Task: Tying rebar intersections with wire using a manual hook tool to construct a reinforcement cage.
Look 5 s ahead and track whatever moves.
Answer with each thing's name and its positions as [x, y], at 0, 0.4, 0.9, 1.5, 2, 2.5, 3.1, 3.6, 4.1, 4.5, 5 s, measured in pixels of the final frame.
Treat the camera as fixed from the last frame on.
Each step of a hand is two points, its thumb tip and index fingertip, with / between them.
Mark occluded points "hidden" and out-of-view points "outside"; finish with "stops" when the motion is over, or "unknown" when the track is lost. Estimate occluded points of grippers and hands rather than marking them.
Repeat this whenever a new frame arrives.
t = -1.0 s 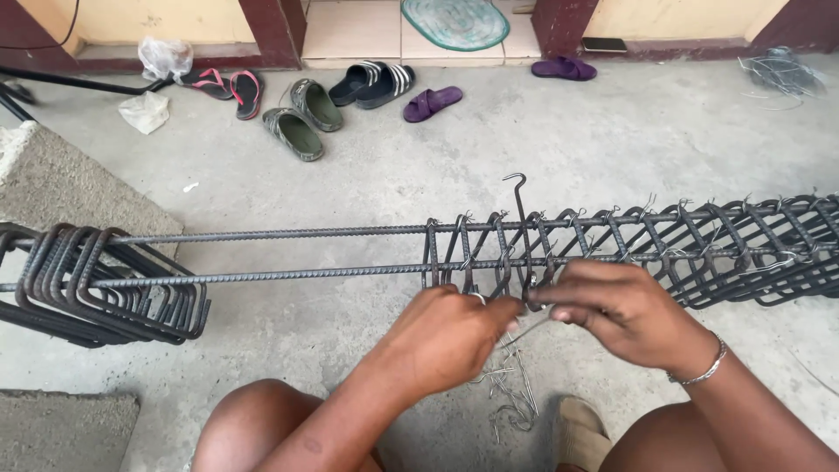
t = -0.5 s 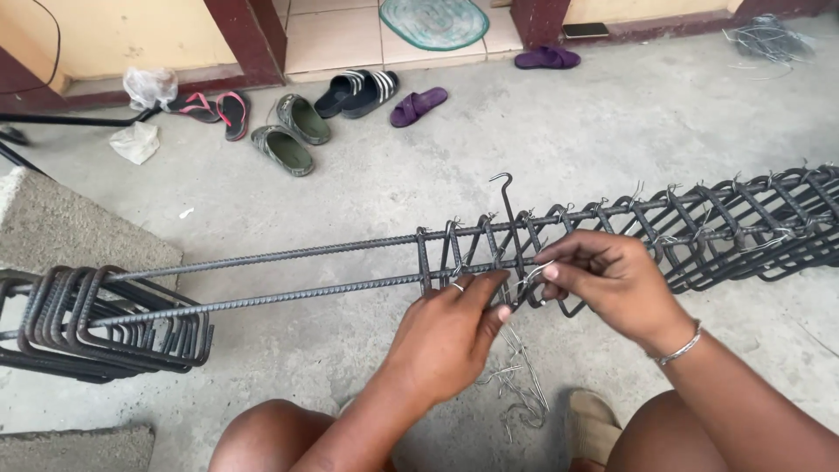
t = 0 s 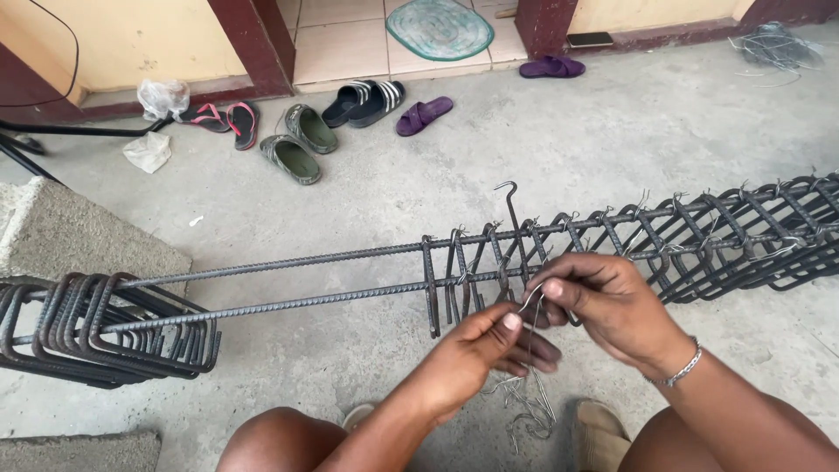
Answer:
looped piece of tie wire: [531, 302] [535, 303] [547, 336] [555, 322] [560, 313] [554, 298] [540, 293] [520, 311] [524, 275] [521, 280] hidden
left hand: [514, 319]/[545, 328] [528, 318]/[552, 349] [553, 342]/[559, 402] [534, 328]/[560, 375] [549, 326]/[572, 370] [533, 329]/[542, 332] [528, 332]/[538, 346] [514, 326]/[519, 340] [493, 316]/[499, 268] [453, 284]/[454, 258] [408, 291]/[414, 280]
right hand: [551, 292]/[535, 287] [550, 283]/[528, 285] [548, 309]/[536, 316] [572, 292]/[543, 296] [568, 279]/[546, 288] [593, 265]/[571, 264] [532, 309]/[520, 300] [523, 291]/[515, 297] [526, 272]/[522, 281] [529, 295]/[522, 289] [521, 314]/[523, 286]

